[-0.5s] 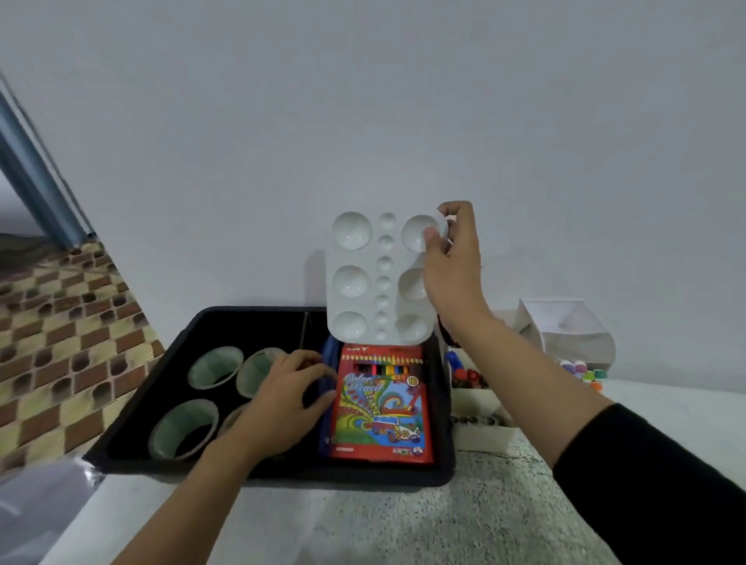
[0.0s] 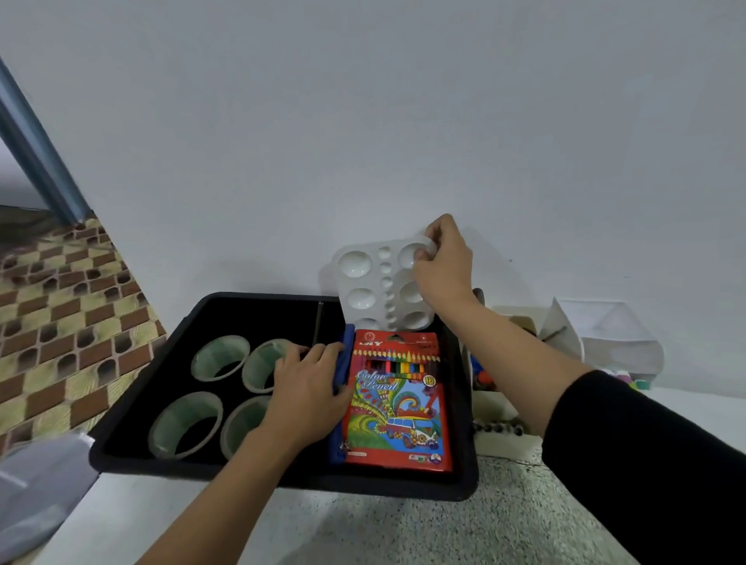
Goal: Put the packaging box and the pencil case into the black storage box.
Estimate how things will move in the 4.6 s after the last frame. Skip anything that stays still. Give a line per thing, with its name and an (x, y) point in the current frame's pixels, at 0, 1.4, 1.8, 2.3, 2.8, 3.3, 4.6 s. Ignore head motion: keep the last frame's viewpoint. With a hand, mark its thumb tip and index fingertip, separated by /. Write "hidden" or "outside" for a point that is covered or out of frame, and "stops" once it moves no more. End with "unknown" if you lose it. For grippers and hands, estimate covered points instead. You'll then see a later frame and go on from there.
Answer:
white paint palette: (386, 289) (382, 289) (389, 288) (389, 287) (388, 287) (389, 290) (383, 307)
left hand: (349, 374)/(339, 335) (340, 352)/(342, 323) (410, 351)/(399, 327) (413, 358)/(393, 343) (416, 361)/(395, 349) (419, 358)/(402, 343) (358, 362)/(362, 335)
right hand: (431, 256)/(429, 241) (423, 256)/(403, 248) (435, 252)/(423, 253) (433, 247)/(424, 250) (441, 253)/(426, 255) (447, 271)/(430, 267) (422, 272)/(412, 267)

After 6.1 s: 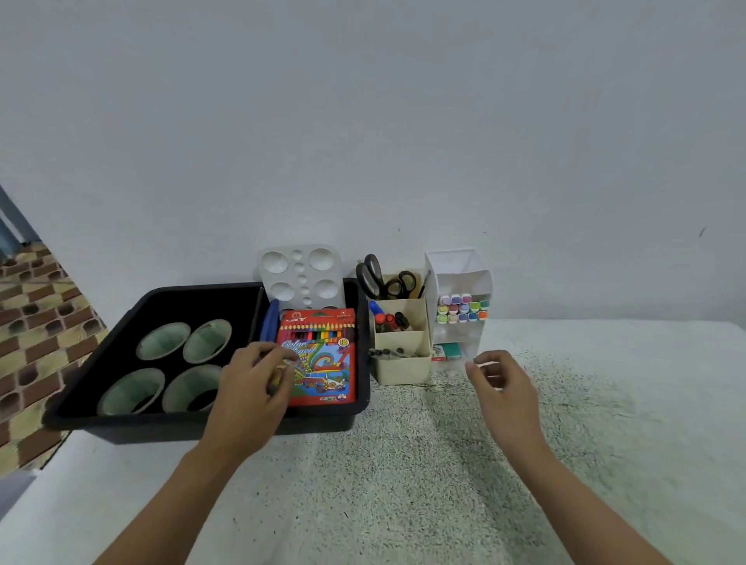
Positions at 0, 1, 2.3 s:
left hand: (293, 368)/(293, 360) (365, 337)/(367, 328) (390, 328)/(390, 303)
right hand: (468, 361)/(472, 365) (416, 341)/(416, 347) (414, 326)/(404, 313)

